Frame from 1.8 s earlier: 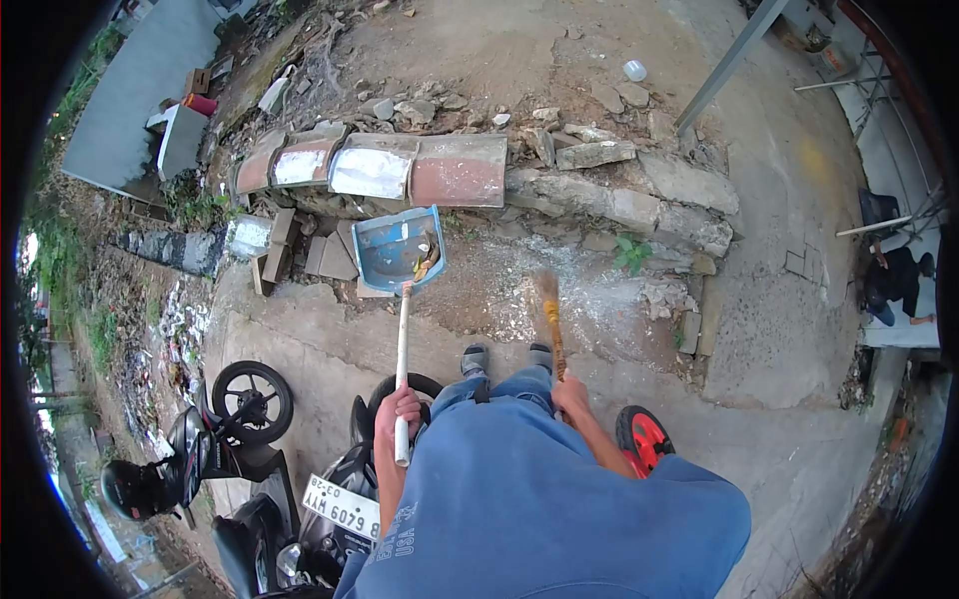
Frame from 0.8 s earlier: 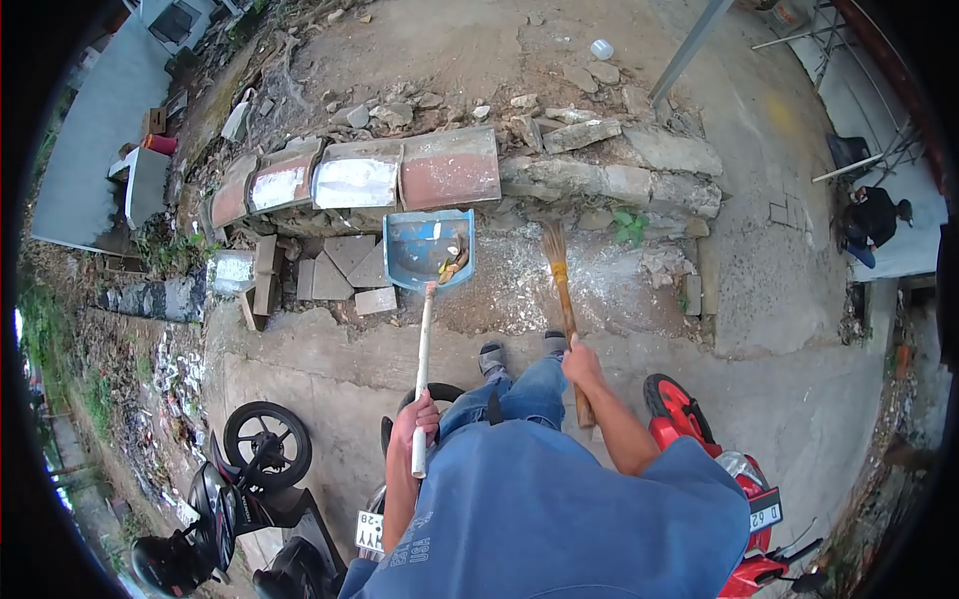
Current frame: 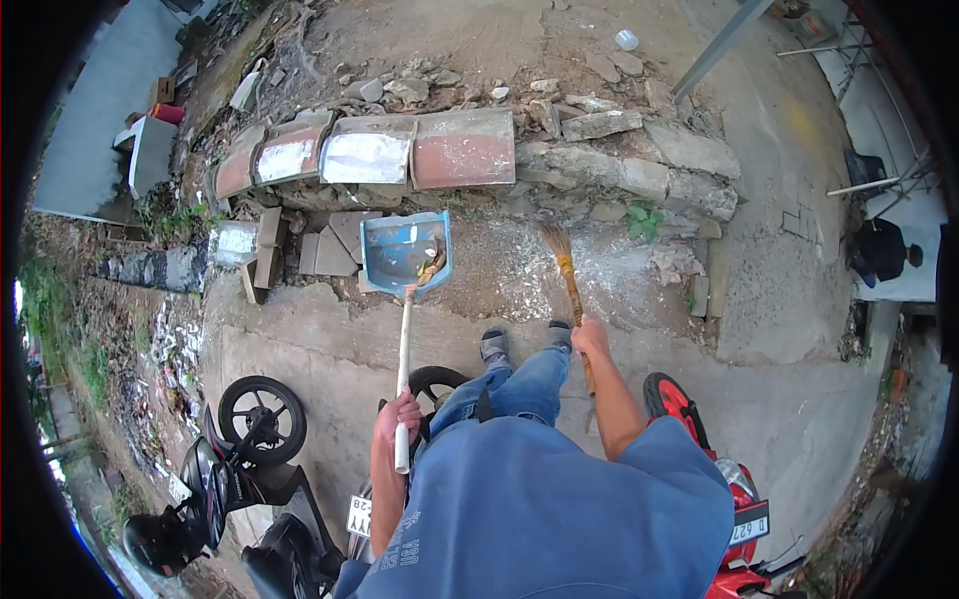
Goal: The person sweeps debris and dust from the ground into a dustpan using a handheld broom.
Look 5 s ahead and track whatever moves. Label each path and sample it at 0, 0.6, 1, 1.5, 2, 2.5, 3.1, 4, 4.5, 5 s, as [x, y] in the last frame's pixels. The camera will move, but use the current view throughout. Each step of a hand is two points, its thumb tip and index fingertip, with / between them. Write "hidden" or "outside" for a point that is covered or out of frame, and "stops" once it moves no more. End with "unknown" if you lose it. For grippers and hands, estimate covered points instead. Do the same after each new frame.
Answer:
blue dustpan with long white handle: [406, 255] [437, 238] [464, 246] [420, 248] [428, 264] [430, 264] [429, 269] [452, 288] [476, 283] [470, 286]
stick broom with yellow-brown handle: [568, 274] [534, 272] [573, 296] [520, 281] [571, 301] [552, 304] [531, 323] [575, 342] [624, 332] [638, 332]
left hand: [405, 388]/[403, 401] [426, 372]/[426, 385] [443, 378]/[441, 392] [424, 390]/[424, 403] [426, 395]/[425, 407] [427, 391]/[428, 405] [435, 399]/[436, 409] [479, 413]/[482, 425] [506, 406]/[508, 418] [509, 407]/[513, 420]
right hand: [581, 332]/[588, 319] [553, 326]/[559, 309] [584, 354]/[592, 342] [545, 334]/[547, 325] [590, 374]/[596, 358] [583, 360]/[591, 365] [587, 376]/[600, 380] [633, 379]/[644, 379] [691, 377]/[702, 378] [693, 363]/[704, 358]

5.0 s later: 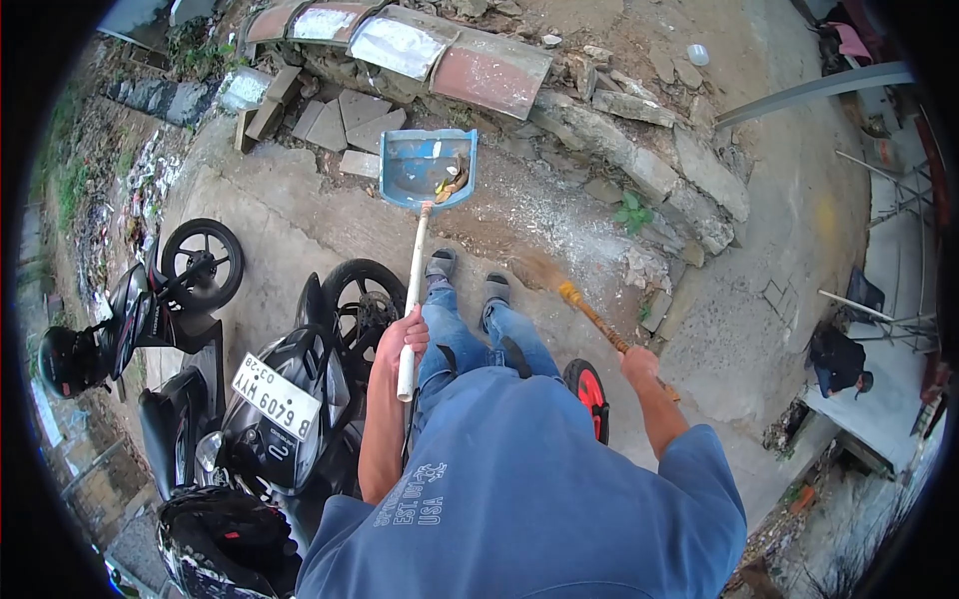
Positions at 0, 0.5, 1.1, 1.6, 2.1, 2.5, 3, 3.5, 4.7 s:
blue dustpan with long white handle: [427, 171] [430, 178] [433, 186] [449, 187] [464, 193] [495, 192] [588, 203] [619, 226] [660, 215]
stick broom with yellow-brown handle: [578, 301] [550, 293] [607, 296] [580, 314] [616, 308] [637, 312] [651, 329] [682, 375] [598, 299]
right hand: [619, 356]/[633, 358] [615, 356]/[630, 360] [653, 346]/[667, 346] [636, 356]/[651, 354] [677, 355]/[690, 355] [681, 349]/[691, 349] [692, 375]/[702, 374] [665, 416]/[662, 420] [554, 334]/[546, 337]

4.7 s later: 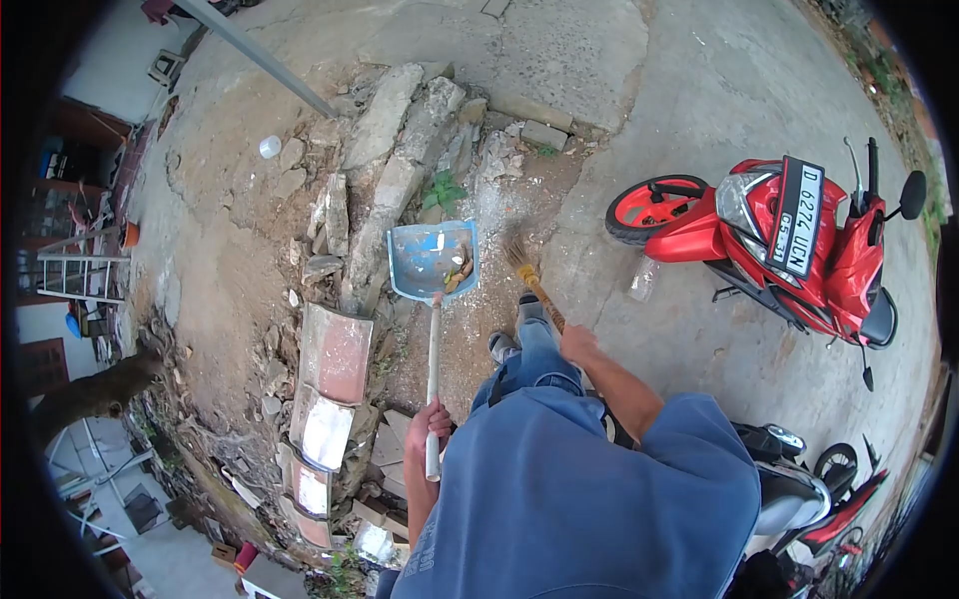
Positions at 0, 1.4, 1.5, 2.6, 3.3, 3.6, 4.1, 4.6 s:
blue dustpan with long white handle: [435, 262] [398, 280] [393, 275] [393, 261] [403, 257] [403, 259] [397, 291] [392, 304]
stick broom with yellow-brown handle: [533, 283] [503, 243] [493, 220] [524, 205] [516, 217] [510, 233] [496, 205] [479, 270]
left hand: [433, 397]/[435, 408] [415, 386]/[415, 398] [417, 384]/[417, 395] [417, 369]/[419, 378] [418, 370]/[420, 378] [414, 372]/[416, 381] [417, 383]/[417, 393] [418, 390]/[419, 399]
right hand: [570, 334]/[574, 334] [561, 314]/[577, 314] [557, 290]/[571, 285] [572, 274]/[584, 273] [578, 292]/[581, 275] [560, 286]/[561, 265] [560, 277]/[560, 253] [552, 315]/[549, 297]

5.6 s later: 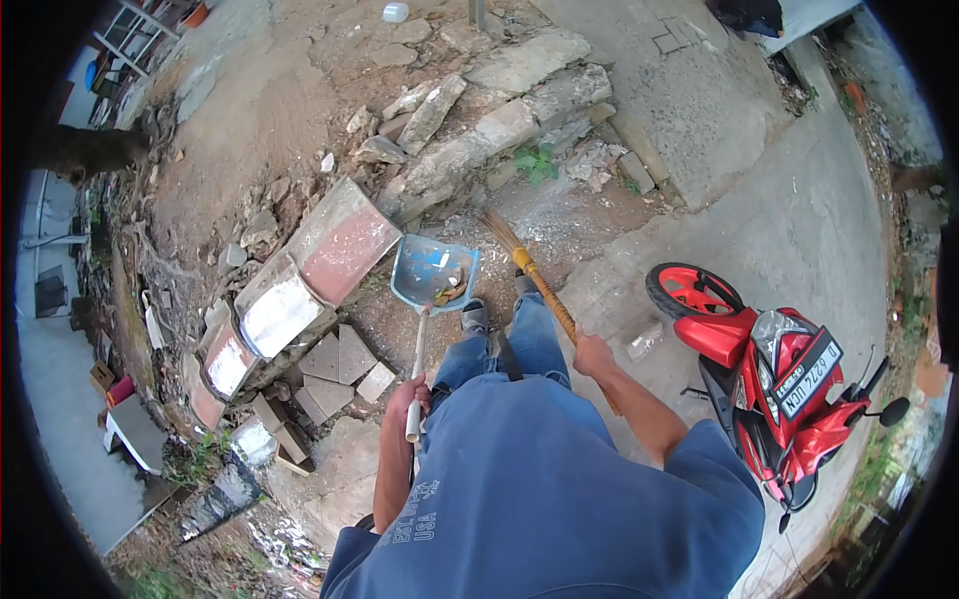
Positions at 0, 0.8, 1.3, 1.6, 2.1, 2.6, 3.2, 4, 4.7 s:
blue dustpan with long white handle: [435, 276] [413, 295] [404, 303] [406, 303] [406, 309] [407, 311] [408, 315] [406, 319] [403, 322]
stick broom with yellow-brown handle: [529, 267] [498, 284] [518, 261] [518, 273] [482, 280] [501, 296] [499, 286] [473, 309] [513, 289]
left hand: [421, 373]/[419, 384] [414, 384]/[413, 395] [412, 391]/[411, 401] [411, 389]/[409, 403] [412, 394]/[413, 404] [413, 395]/[413, 407] [412, 395]/[411, 408] [414, 397]/[415, 408] [412, 398]/[410, 415]
right hand: [583, 355]/[583, 330] [572, 358]/[567, 329] [557, 336]/[567, 319] [566, 352]/[572, 336] [531, 343]/[533, 326] [537, 365]/[541, 349] [532, 349]/[534, 342] [518, 366]/[520, 359] [532, 350]/[535, 348]

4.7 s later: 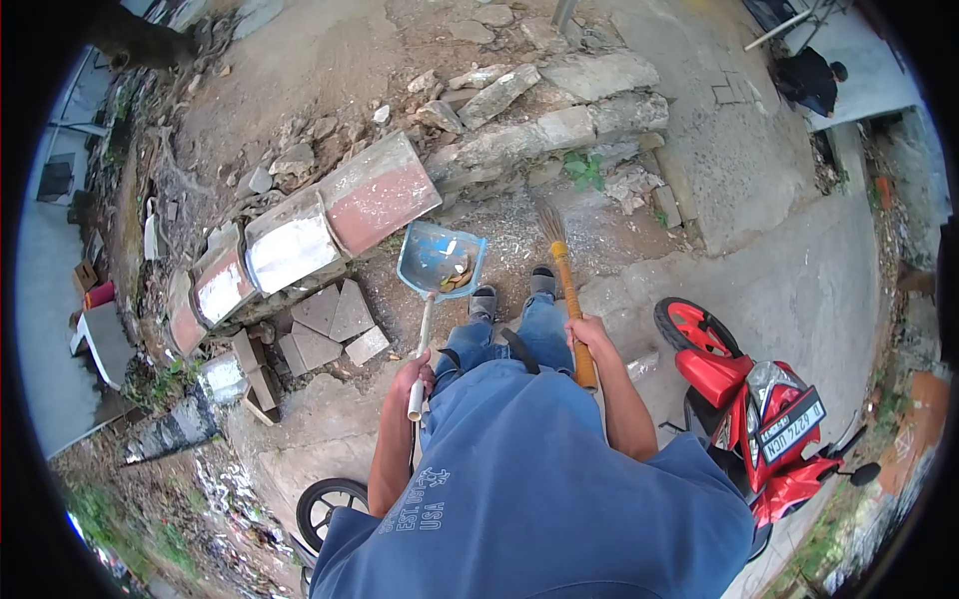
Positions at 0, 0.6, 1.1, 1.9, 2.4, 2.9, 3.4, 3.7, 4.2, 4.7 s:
blue dustpan with long white handle: [441, 262] [452, 264] [459, 259] [538, 229] [539, 231] [512, 249] [489, 273] [497, 268] stops
stick broom with yellow-brown handle: [560, 258] [559, 262] [614, 246] [653, 248] [621, 271] [635, 290] [584, 313] [614, 303] [593, 316] [612, 316]
left hand: [427, 349]/[419, 367] [430, 345]/[424, 362] [437, 347]/[436, 358] [512, 322]/[509, 339] [515, 321]/[514, 333] [479, 341]/[478, 351] [459, 352]/[457, 362] [461, 345]/[460, 355] stops
right hand: [567, 325]/[569, 324] [579, 333]/[582, 329] [617, 319]/[620, 318] [661, 331]/[668, 326] [639, 353]/[643, 341] [621, 366]/[628, 363] [579, 386]/[582, 392] [607, 382]/[606, 393] [579, 394]/[579, 398] [605, 411]/[610, 410]

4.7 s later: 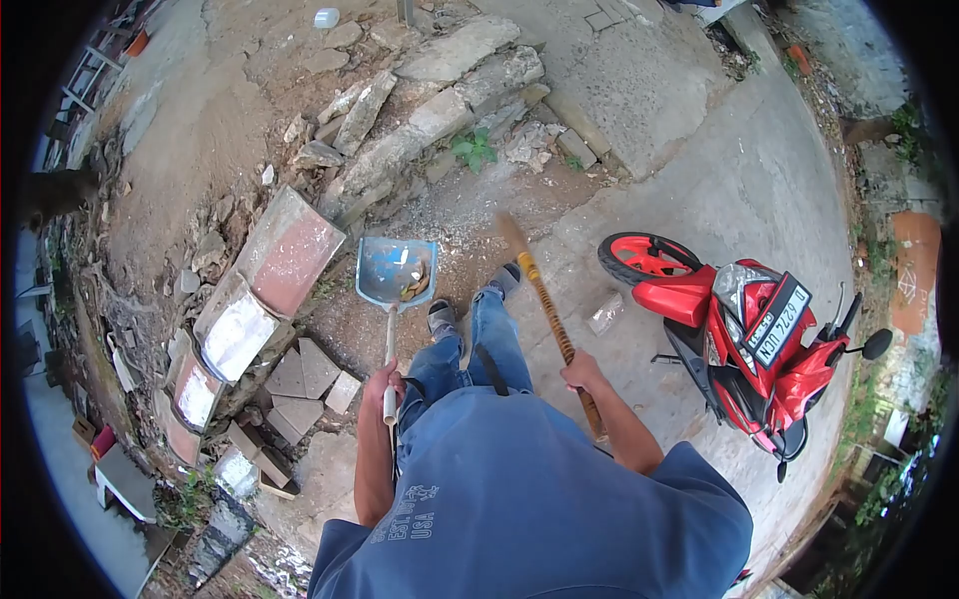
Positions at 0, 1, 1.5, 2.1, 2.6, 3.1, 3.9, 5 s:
blue dustpan with long white handle: [396, 274] [395, 278] [389, 284] [390, 286] [394, 292] [418, 257] [465, 226] [491, 178]
stick broom with yellow-brown handle: [533, 276] [536, 267] [486, 282] [528, 209] [487, 262] [567, 223] [641, 212] [637, 181]
left hand: [392, 357]/[393, 369] [394, 361]/[397, 368] [389, 364]/[390, 377] [391, 375]/[393, 383] [394, 368]/[397, 380] [402, 358]/[404, 369] [438, 318]/[437, 330] [467, 265]/[466, 280]
right hand: [566, 373]/[572, 370] [569, 360]/[574, 362] [530, 365]/[531, 369] [551, 292]/[555, 289] [530, 341]/[532, 345] [561, 287]/[562, 293] [629, 284]/[631, 286] [644, 251]/[653, 229]

